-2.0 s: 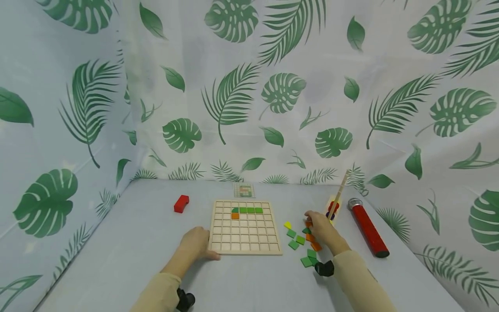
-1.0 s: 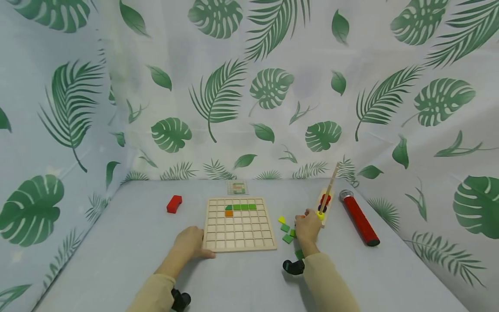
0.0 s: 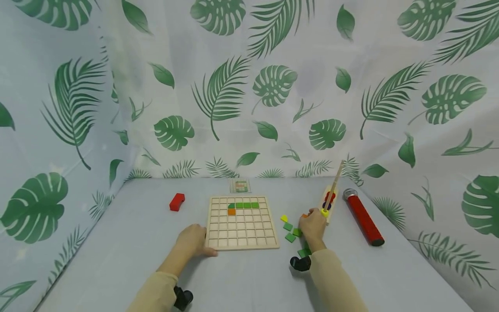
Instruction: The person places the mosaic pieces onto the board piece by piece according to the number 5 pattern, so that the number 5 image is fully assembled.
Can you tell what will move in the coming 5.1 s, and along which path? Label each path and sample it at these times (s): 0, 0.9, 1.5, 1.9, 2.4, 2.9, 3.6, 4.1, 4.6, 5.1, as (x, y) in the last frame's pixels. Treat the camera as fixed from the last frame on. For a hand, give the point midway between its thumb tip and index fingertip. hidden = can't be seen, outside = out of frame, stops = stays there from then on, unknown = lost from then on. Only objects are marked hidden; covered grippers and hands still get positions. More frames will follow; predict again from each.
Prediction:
orange square tile: (304, 216) (305, 215) (276, 208) (261, 208) (245, 209) (239, 210) (234, 217) stops
right hand: (314, 214) (311, 211) (287, 204) (271, 203) (254, 206) (248, 207) (243, 213) (240, 215) (253, 207) (280, 210)

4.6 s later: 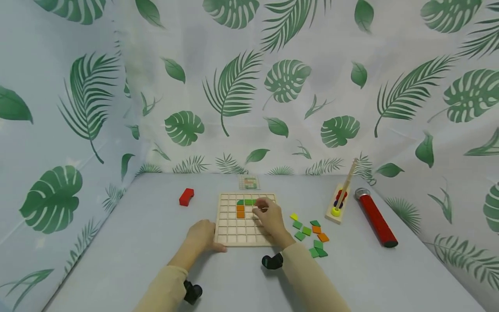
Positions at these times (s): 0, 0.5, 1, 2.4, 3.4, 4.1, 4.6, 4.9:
orange square tile: (317, 230) (317, 230) hidden (314, 228) (279, 213) (261, 210) (256, 209) (250, 212)
right hand: (263, 205) (290, 209) (315, 219) (324, 225) (290, 211) (271, 208) (267, 207) (261, 209)

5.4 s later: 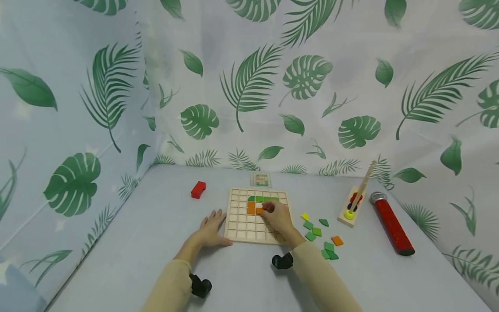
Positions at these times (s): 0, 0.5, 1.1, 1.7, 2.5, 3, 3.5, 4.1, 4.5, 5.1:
orange square tile: (337, 241) (337, 241) (337, 241) (337, 241) (337, 241) (338, 241) (338, 240) (337, 237) (330, 229) (312, 220)
right hand: (270, 208) (268, 209) (273, 208) (302, 208) (346, 228) (349, 234) (348, 239) (347, 234) (339, 227) (321, 217)

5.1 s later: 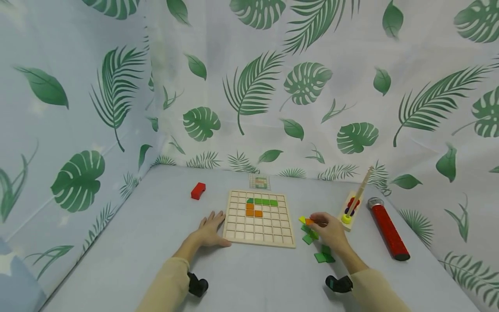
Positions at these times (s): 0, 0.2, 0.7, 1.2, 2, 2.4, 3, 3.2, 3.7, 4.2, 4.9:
orange square tile: (309, 222) (299, 218) (282, 215) (268, 213) stops
yellow rounded tile: (302, 219) (302, 219) (302, 219) (302, 219) (302, 219) (302, 219) (302, 219) (303, 218) (303, 219) (300, 215) (283, 212)
right hand: (318, 220) (309, 216) (291, 212) (277, 211) (276, 212) (291, 208) (312, 213) (310, 215) (310, 216) (307, 212) (290, 209)

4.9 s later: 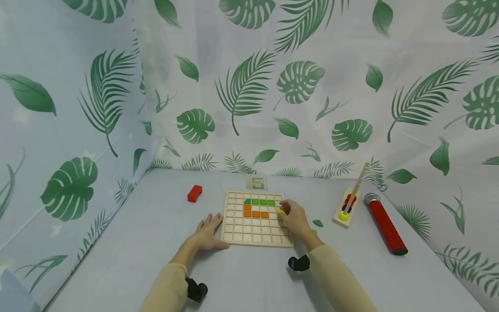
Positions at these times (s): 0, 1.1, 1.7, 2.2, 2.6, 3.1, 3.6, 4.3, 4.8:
green square tile: (304, 227) (304, 227) (304, 227) (304, 227) (304, 227) (304, 226) (304, 225) (300, 223) (286, 222)
right hand: (287, 208) (280, 211) (283, 209) (299, 210) (311, 216) (312, 223) (312, 223) (309, 219) (294, 218)

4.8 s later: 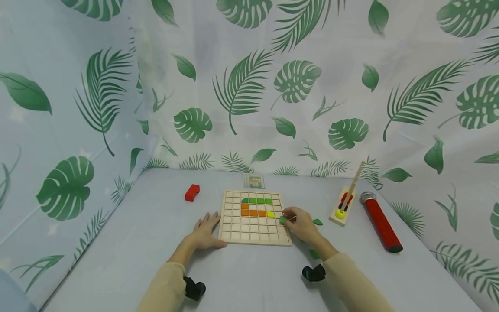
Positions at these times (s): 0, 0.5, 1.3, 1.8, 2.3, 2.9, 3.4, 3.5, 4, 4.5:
green square tile: (283, 220) (273, 219) stops
green square tile: (303, 237) (303, 237) (303, 237) (303, 237) (303, 237) (303, 237) (302, 236) (302, 236) (297, 232) (286, 227)
right hand: (291, 216) (281, 216) (281, 217) (294, 221) (305, 229) (312, 235) (309, 234) (309, 234) (306, 227) (296, 223)

